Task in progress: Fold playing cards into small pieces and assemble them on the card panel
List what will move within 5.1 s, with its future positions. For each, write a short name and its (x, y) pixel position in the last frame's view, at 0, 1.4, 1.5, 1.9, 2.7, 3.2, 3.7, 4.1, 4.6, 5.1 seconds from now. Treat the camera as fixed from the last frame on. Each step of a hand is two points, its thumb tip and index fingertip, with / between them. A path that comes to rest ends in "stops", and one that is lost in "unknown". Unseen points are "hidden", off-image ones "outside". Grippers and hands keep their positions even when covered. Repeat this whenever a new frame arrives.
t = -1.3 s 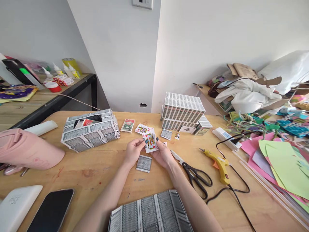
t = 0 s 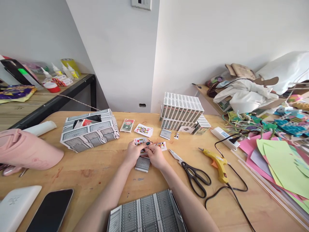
king playing card being folded: (143, 142) (146, 143) (147, 143) (147, 143) (147, 147) (147, 147) (146, 148) (147, 148) (146, 150) (147, 152)
left hand: (150, 143)/(147, 141) (143, 142)/(144, 135) (144, 142)/(144, 136) (144, 141)/(144, 135) (144, 141)/(146, 138) (144, 142)/(144, 135) (144, 143)/(145, 137) (144, 143)/(145, 139) (142, 143)/(144, 141) (142, 144)/(146, 144)
right hand: (143, 149)/(147, 155) (152, 141)/(148, 142) (152, 141)/(148, 142) (152, 141)/(151, 133) (152, 143)/(153, 141) (151, 143)/(152, 141) (151, 142)/(151, 141) (152, 142)/(152, 141) (151, 143)/(151, 143) (151, 145)/(153, 145)

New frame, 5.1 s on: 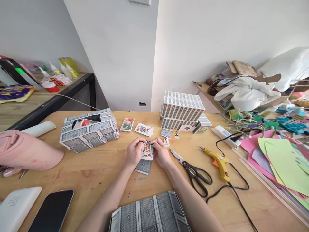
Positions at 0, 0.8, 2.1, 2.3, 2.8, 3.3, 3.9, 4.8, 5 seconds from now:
king playing card being folded: (147, 151) (146, 153) (147, 152) (147, 152) (146, 151) (147, 144) (152, 143) (145, 140) (149, 141)
left hand: (143, 144)/(146, 144) (142, 145)/(147, 145) (147, 143)/(149, 143) (147, 143)/(149, 143) (145, 141)/(147, 145) (145, 142)/(146, 141) (147, 145)/(151, 141) (138, 139)/(139, 136) (143, 139)/(143, 138)
right hand: (152, 145)/(154, 145) (150, 142)/(150, 150) (146, 146)/(146, 149) (147, 147)/(147, 150) (149, 151)/(144, 151) (151, 142)/(149, 143) (156, 141)/(154, 142) (150, 143)/(151, 140) (153, 141)/(154, 141)

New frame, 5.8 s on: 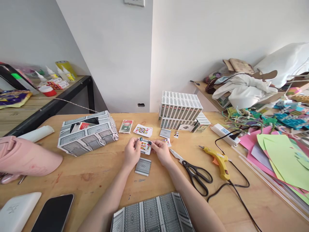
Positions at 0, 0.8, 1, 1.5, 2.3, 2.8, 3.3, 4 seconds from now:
left hand: (141, 140)/(140, 143) (147, 147)/(147, 148) (146, 146)/(146, 147) (142, 144)/(142, 147) (140, 143)/(142, 146) (139, 140)/(142, 144) (141, 142)/(142, 149) (142, 143)/(142, 149)

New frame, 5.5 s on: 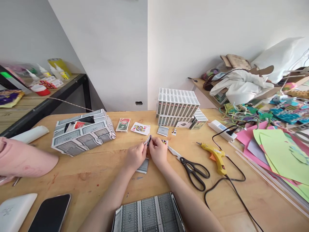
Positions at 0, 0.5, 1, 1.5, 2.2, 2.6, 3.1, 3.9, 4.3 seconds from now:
left hand: (146, 145)/(145, 150) (145, 145)/(145, 150) (144, 140)/(146, 143) (143, 140)/(145, 144) (144, 142)/(146, 143) (141, 140)/(145, 140) (141, 141)/(141, 143) (142, 142)/(144, 140) (144, 144)/(147, 140)
right hand: (151, 141)/(148, 140) (151, 139)/(149, 138) (151, 136)/(146, 143) (148, 139)/(145, 145) (144, 146)/(139, 150) (144, 144)/(139, 147) (144, 148)/(141, 152) (150, 140)/(149, 140) (156, 139)/(152, 138)

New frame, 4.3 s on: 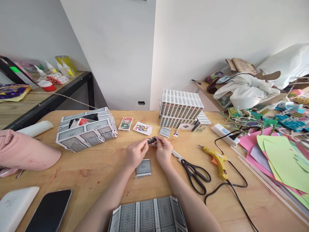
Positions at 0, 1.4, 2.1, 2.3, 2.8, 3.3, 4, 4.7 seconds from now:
king playing card being folded: (151, 141) (145, 142) (147, 143) (149, 143) (152, 140) (150, 142) stops
left hand: (146, 144)/(149, 140) (140, 141)/(142, 131) (140, 140)/(143, 136) (137, 138)/(137, 134) (144, 143)/(142, 140) (148, 150)/(147, 151) stops
right hand: (158, 140)/(154, 139) (148, 143)/(146, 142) (151, 139)/(145, 141) (153, 138)/(147, 140) (157, 135)/(153, 136) (153, 138)/(150, 137) (151, 139)/(149, 137) (151, 140)/(149, 137)

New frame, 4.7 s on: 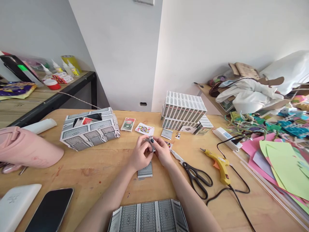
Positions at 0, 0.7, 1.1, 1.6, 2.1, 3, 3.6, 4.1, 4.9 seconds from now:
left hand: (151, 152)/(151, 152) (150, 152)/(150, 153) (150, 150)/(151, 153) (153, 151)/(153, 153) (153, 153)/(152, 150) (148, 145)/(145, 141) (152, 149)/(151, 135) (151, 149)/(151, 136) (149, 148)/(150, 136)
right hand: (153, 142)/(151, 138) (152, 143)/(150, 139) (152, 142)/(152, 138) (154, 142)/(154, 140) (153, 143)/(153, 144) (149, 146)/(154, 133) (155, 147)/(154, 134) (155, 150)/(154, 135) (154, 142)/(150, 138)

